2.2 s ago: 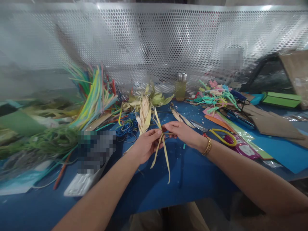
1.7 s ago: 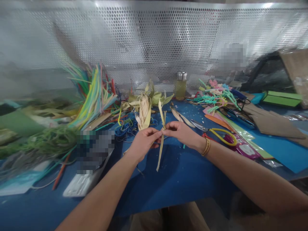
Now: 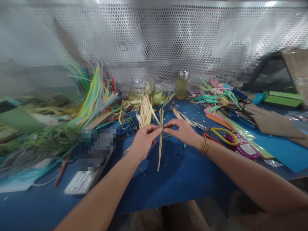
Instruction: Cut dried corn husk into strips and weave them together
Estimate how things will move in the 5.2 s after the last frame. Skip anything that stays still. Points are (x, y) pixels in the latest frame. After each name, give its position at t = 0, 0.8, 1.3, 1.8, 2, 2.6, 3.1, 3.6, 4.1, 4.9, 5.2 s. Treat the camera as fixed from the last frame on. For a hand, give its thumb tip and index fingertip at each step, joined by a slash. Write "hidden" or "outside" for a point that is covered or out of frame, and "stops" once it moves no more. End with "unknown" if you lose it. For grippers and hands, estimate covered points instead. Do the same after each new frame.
left hand: (164, 129)/(162, 130) (165, 130)/(163, 128) (165, 130)/(160, 130) (165, 130)/(159, 134) (166, 130)/(160, 133) (158, 127)/(154, 129) (159, 126)/(157, 128) (161, 127)/(156, 129) (164, 128)/(162, 129) (165, 135)/(159, 128) (164, 132)/(159, 125)
right hand: (164, 130)/(165, 130) (164, 125)/(166, 127) (162, 126)/(165, 129) (160, 129)/(165, 132) (162, 128)/(166, 132) (164, 134)/(158, 131) (164, 135)/(156, 136) (161, 136)/(157, 136) (165, 125)/(168, 130) (161, 131)/(164, 132) (162, 125)/(166, 131)

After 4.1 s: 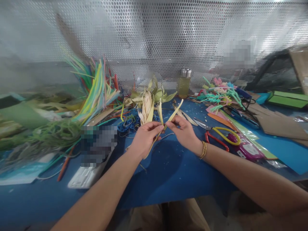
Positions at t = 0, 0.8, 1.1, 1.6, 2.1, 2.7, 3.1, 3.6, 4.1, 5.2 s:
woven corn husk strips: (163, 128) (163, 128) (166, 128) (169, 122) (164, 124) (158, 123) (162, 125) (165, 125) (159, 124) (163, 128)
left hand: (166, 126)/(164, 127) (167, 133)/(161, 126) (166, 130)/(161, 122) (173, 131)/(170, 124) (165, 124)/(163, 125) (160, 123)/(158, 124) (164, 125)/(161, 128) (167, 126)/(165, 128) (161, 127)/(159, 129) (166, 127)/(164, 126)
right hand: (167, 123)/(170, 128) (163, 129)/(166, 129) (165, 123)/(168, 129) (171, 117)/(173, 122) (169, 118)/(170, 120) (168, 132)/(158, 132) (165, 129)/(164, 131) (167, 124)/(170, 128) (169, 122)/(173, 125) (168, 128)/(165, 129)

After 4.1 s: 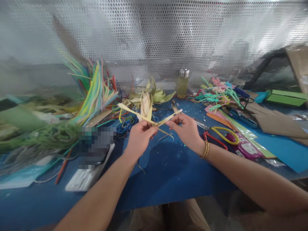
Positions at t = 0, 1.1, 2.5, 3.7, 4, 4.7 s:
left hand: (159, 128)/(157, 130) (164, 128)/(162, 127) (164, 131)/(159, 121) (155, 120)/(155, 121) (156, 121)/(154, 122) (161, 125)/(158, 123)
right hand: (167, 122)/(171, 126) (166, 129)/(163, 130) (162, 130)/(162, 128) (168, 126)/(166, 125) (165, 134)/(159, 134) (163, 127)/(166, 123)

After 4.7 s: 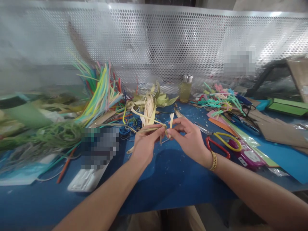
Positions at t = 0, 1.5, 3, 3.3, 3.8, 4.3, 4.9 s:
woven corn husk strips: (164, 128) (164, 130) (167, 133) (167, 134) (166, 133) (164, 131) (167, 130)
left hand: (166, 128)/(163, 127) (164, 128)/(160, 128) (171, 132)/(167, 130) (171, 132)/(167, 132) (169, 129)/(164, 130) (164, 127)/(162, 128) (167, 129)/(165, 129)
right hand: (168, 130)/(171, 127) (166, 138)/(169, 145) (172, 132)/(171, 134) (172, 134)/(172, 135) (170, 129)/(171, 131) (165, 132)/(168, 135) (169, 130)/(171, 134)

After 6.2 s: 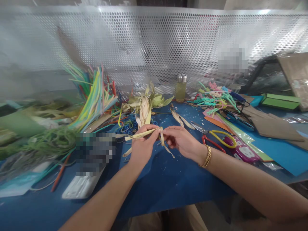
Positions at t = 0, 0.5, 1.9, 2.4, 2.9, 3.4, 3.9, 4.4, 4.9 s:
woven corn husk strips: (161, 130) (162, 130) (160, 132) (164, 134) (169, 141) (169, 136) (154, 128) (154, 131) (160, 134)
left hand: (160, 130)/(158, 130) (161, 131)/(160, 130) (160, 132)/(159, 132) (165, 133)/(162, 134) (169, 140)/(168, 140) (167, 135)/(168, 132) (153, 126)/(152, 123) (160, 130)/(155, 130) (164, 133)/(164, 129)
right hand: (162, 131)/(165, 137) (164, 129)/(166, 135) (164, 127)/(166, 133) (163, 127)/(167, 133) (170, 118)/(173, 124) (178, 113)/(177, 118) (162, 133)/(162, 128) (165, 127)/(166, 129) (167, 125)/(164, 131)

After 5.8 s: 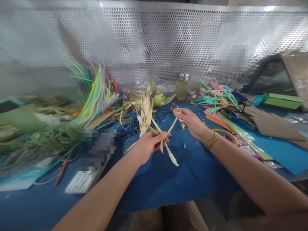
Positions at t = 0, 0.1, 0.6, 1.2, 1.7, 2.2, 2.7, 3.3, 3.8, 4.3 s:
woven corn husk strips: (165, 136) (165, 140) (167, 143) (167, 140) (168, 138) (153, 128) (160, 133) (164, 136) (163, 131) (164, 132)
left hand: (169, 134)/(168, 138) (170, 135)/(172, 141) (172, 137)/(174, 142) (171, 138)/(169, 140) (169, 134)/(170, 137) (151, 122)/(156, 122) (165, 129)/(164, 132) (166, 135)/(163, 137) (168, 134)/(163, 132) (167, 137)/(161, 132)
right hand: (174, 114)/(173, 114) (170, 120)/(170, 119) (167, 131)/(169, 134) (169, 122)/(172, 126) (173, 115)/(171, 119) (177, 111)/(169, 118) (164, 126)/(165, 129) (167, 123)/(168, 126) (171, 118)/(172, 123) (162, 132)/(164, 136)

